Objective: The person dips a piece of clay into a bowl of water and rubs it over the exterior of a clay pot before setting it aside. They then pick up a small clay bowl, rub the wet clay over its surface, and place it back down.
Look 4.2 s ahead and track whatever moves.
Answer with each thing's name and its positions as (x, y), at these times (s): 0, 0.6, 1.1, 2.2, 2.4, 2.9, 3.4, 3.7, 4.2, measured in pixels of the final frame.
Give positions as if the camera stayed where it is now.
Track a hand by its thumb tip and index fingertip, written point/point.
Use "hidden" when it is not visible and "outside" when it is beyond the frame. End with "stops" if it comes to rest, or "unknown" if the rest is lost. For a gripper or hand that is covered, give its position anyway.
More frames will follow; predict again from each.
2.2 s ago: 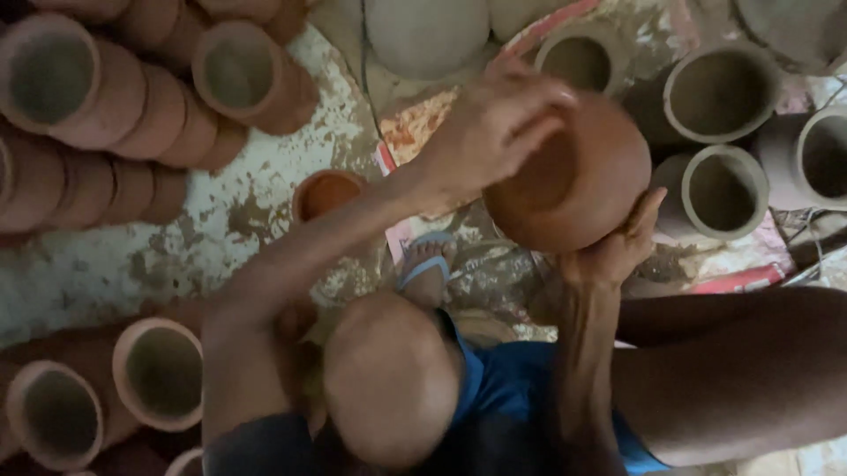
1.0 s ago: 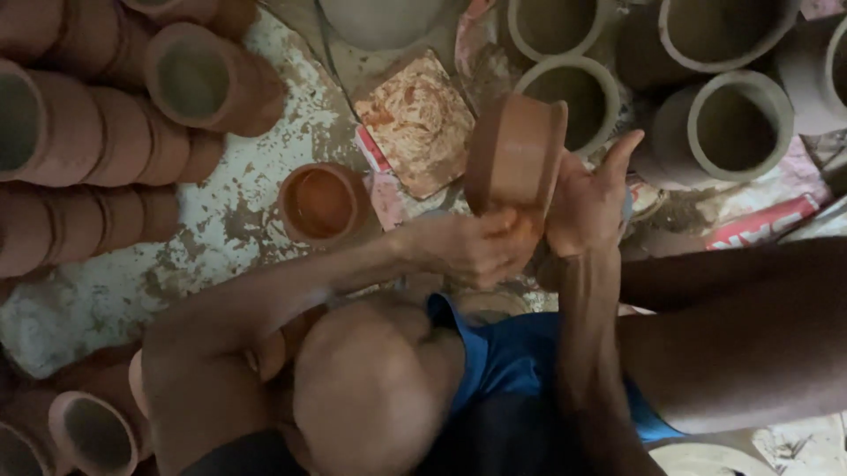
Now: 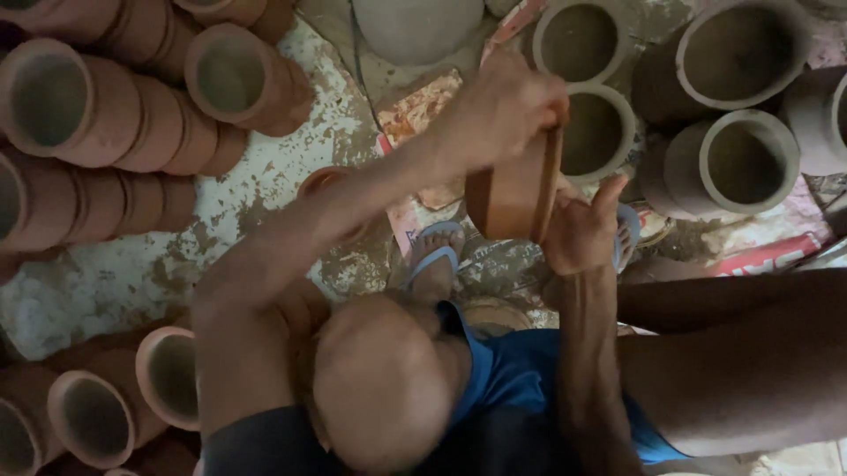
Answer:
clay pot with red slip coating: (513, 182) (520, 185) (511, 183) (500, 168) (512, 164) (514, 184) (520, 176) (513, 163) (511, 162)
wet orange clay-like rubbing pad: (548, 114) (557, 115) (548, 119) (534, 91) (535, 184) (543, 134) (535, 119) (516, 205) (509, 205)
left hand: (549, 134)/(554, 130) (548, 144)/(552, 140) (551, 149)/(553, 141) (540, 131)/(546, 115) (521, 174)/(536, 159) (531, 149)/(539, 138) (541, 146)/(538, 137) (516, 220)/(536, 216) (518, 222)/(528, 211)
right hand: (622, 177)/(525, 160) (626, 179)/(525, 162) (620, 178)/(519, 169) (608, 182)/(516, 153) (631, 162)/(523, 137) (628, 171)/(528, 142) (633, 171)/(532, 135) (636, 174)/(544, 129) (628, 161)/(525, 140)

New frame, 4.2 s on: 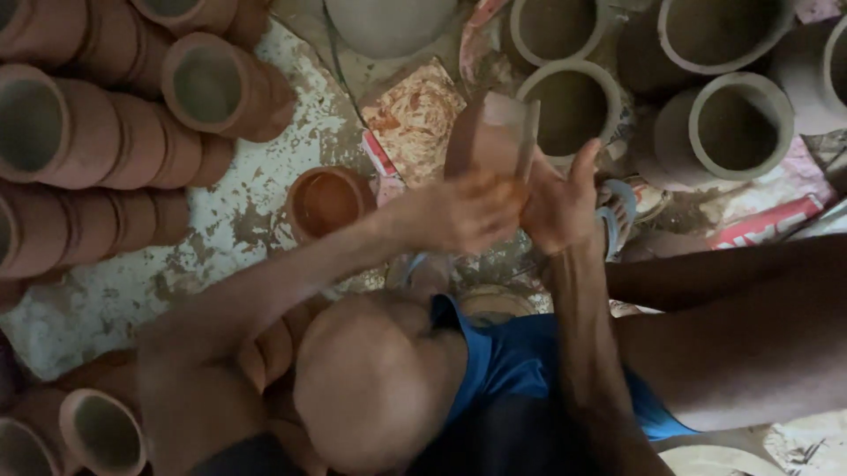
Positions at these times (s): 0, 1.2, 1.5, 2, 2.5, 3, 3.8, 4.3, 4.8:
clay pot with red slip coating: (492, 148) (472, 144) (484, 171) (482, 163) (472, 154) (433, 115) (445, 122) (437, 104) (440, 114)
wet orange clay-like rubbing pad: (495, 193) (493, 183) (508, 113) (503, 93) (475, 200) (315, 73) (458, 71) (404, 141) (360, 106)
left hand: (506, 210)/(514, 198) (497, 208)/(513, 195) (503, 134)/(510, 121) (515, 104)/(523, 105) (472, 225)/(485, 211) (312, 81)/(316, 51) (456, 92)/(467, 84) (404, 145)/(407, 130) (363, 98)/(362, 89)
right hand: (611, 137)/(507, 124) (586, 145)/(490, 130) (594, 153)/(489, 143) (587, 179)/(497, 158) (578, 143)/(483, 120) (414, 115)/(415, 111) (474, 162)/(480, 148) (423, 157)/(438, 156) (464, 162)/(476, 153)

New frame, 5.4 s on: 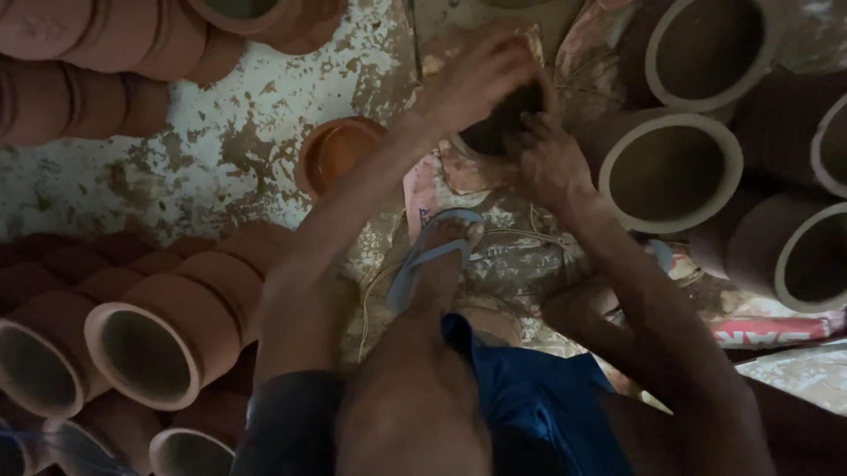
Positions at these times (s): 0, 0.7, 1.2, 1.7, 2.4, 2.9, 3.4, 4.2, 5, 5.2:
clay pot with red slip coating: (500, 112) (493, 106) (501, 107) (475, 95) hidden hidden hidden hidden outside outside
small grey clay bowl-shaped pot: (705, 48) (705, 48) (705, 48) (705, 48) (705, 48) (705, 48) (705, 48) outside (718, 114) (633, 166)
wet orange clay-like rubbing pad: (519, 58) (493, 173) (441, 97) (426, 155) (458, 167) (458, 168) (455, 161) (492, 188) (439, 111) (504, 87)
left hand: (499, 67)/(516, 53) (494, 171)/(497, 162) (430, 139)/(455, 123) (436, 179)/(441, 158) (455, 196)/(468, 182) (459, 193)/(463, 188) (466, 199)/(478, 186) (490, 204)/(501, 191) (421, 101)/(434, 62) (499, 57)/(516, 3)
right hand: (501, 172)/(509, 128) (526, 166)/(530, 149) (531, 148)/(519, 114) (484, 142)/(470, 90) unknown

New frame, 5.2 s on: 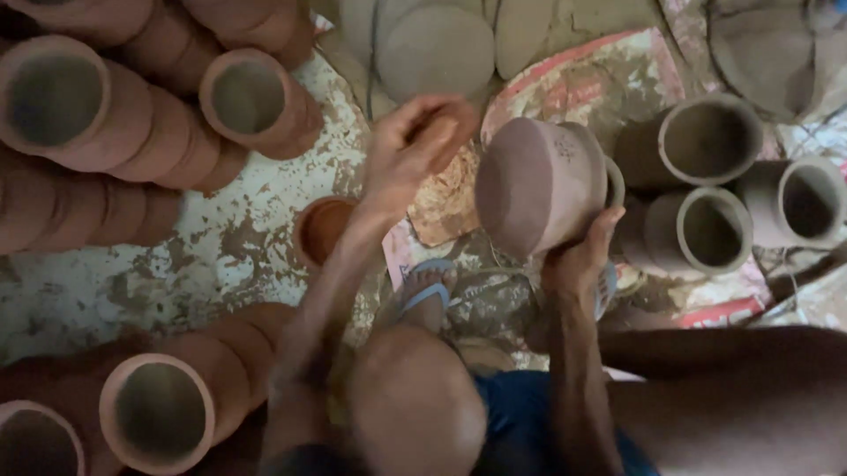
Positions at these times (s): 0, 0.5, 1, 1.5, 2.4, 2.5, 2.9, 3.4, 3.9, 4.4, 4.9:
small grey clay bowl-shaped pot: (543, 185) (538, 203) (548, 205) (554, 211) (541, 207) (538, 206) (556, 214) (603, 201) (581, 215) (584, 204) (586, 188)
wet orange clay-like rubbing pad: (443, 132) (531, 273) (567, 227) (514, 156) (513, 271) (505, 270) (575, 134) (551, 259) (615, 157) (622, 201) (556, 183)
left hand: (436, 113)/(439, 89) (519, 288)/(544, 275) (555, 240)/(578, 229) (533, 162)/(542, 146) (505, 293)/(514, 287) (499, 307)/(504, 292) (589, 148)/(594, 144) (544, 282)/(557, 279) (620, 169)/(629, 163) (605, 227)/(628, 218) (560, 207)/(582, 192)
right hand: (623, 212)/(600, 185) (623, 220)/(573, 191) (631, 232)/(585, 197) (635, 237)/(594, 201) (617, 217)/(584, 193) (618, 216)/(580, 192) (637, 248)/(599, 208) (599, 262)/(645, 235) (580, 235)/(654, 247) (641, 250)/(649, 225) (590, 277)/(587, 248)

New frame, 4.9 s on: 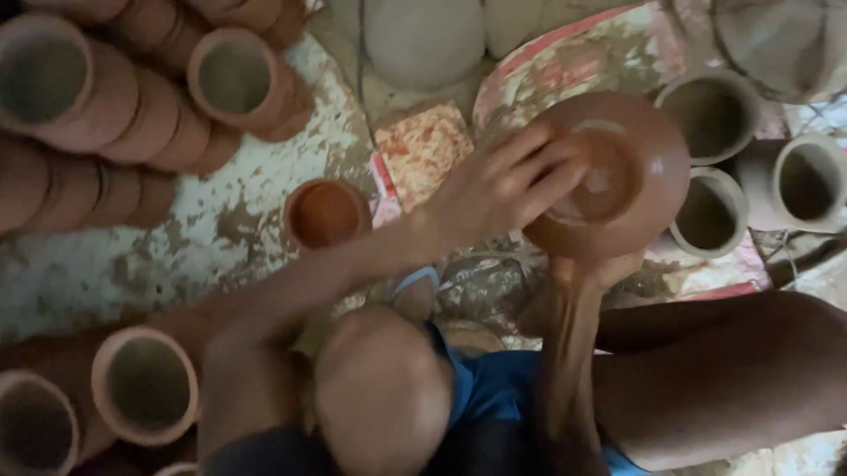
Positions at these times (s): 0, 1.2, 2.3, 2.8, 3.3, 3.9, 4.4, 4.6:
small grey clay bowl-shaped pot: (603, 176) (581, 180) (587, 184) (599, 195) (582, 178) (609, 184) (596, 185) (602, 190)
wet orange clay-like rubbing pad: (562, 172) (590, 161) (617, 199) (569, 239) (591, 244) (551, 193) (560, 225) (564, 149)
left hand: (566, 197)/(589, 181) (564, 188)/(629, 127) (606, 223)/(645, 209) (560, 232)/(590, 210) (593, 259)/(629, 246) (570, 210)/(593, 172) (548, 236)/(575, 213) (551, 185)/(586, 131)
right hand: (603, 270)/(602, 240) (654, 222)/(622, 176) (620, 258)/(606, 220) (663, 227)/(649, 182) (663, 230)/(645, 181) (648, 230)/(624, 188) (640, 226)/(620, 189) (651, 233)/(633, 198)

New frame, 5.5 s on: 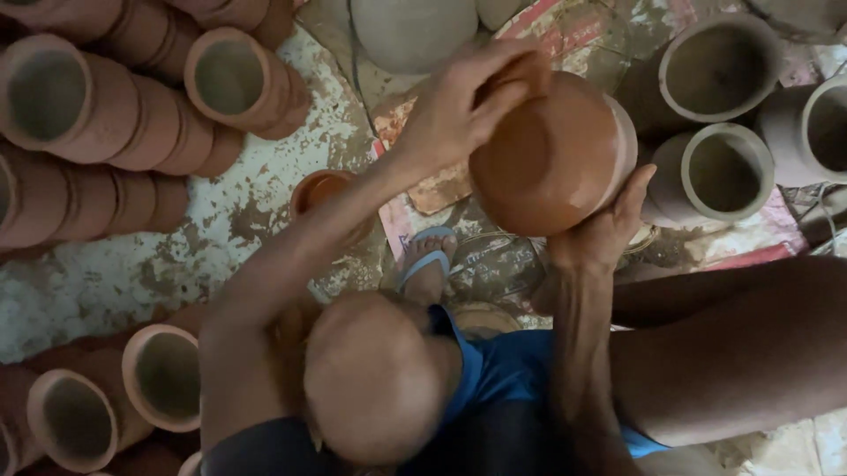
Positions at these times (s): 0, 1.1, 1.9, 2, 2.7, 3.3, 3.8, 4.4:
small grey clay bowl-shaped pot: (553, 153) (531, 177) (509, 187) (506, 175) (512, 174) (508, 178) (506, 175) (525, 181)
wet orange clay-like rubbing pad: (519, 79) (494, 168) (521, 146) (529, 180) (515, 198) (516, 150) (482, 154) (335, 211)
left hand: (523, 100)/(539, 58) (494, 187)/(511, 138) (514, 154)/(529, 141) (512, 191)/(535, 168) (509, 219)/(534, 205) (463, 159)/(535, 153) (499, 182)/(524, 110) (346, 208)/(349, 197)
right hand: (656, 171)/(608, 128) (635, 162)/(533, 153) (613, 162)/(512, 152) (612, 166)/(516, 156) (630, 163)/(524, 148) (630, 150)/(511, 134) (622, 159)/(510, 148) (622, 168)/(533, 138)

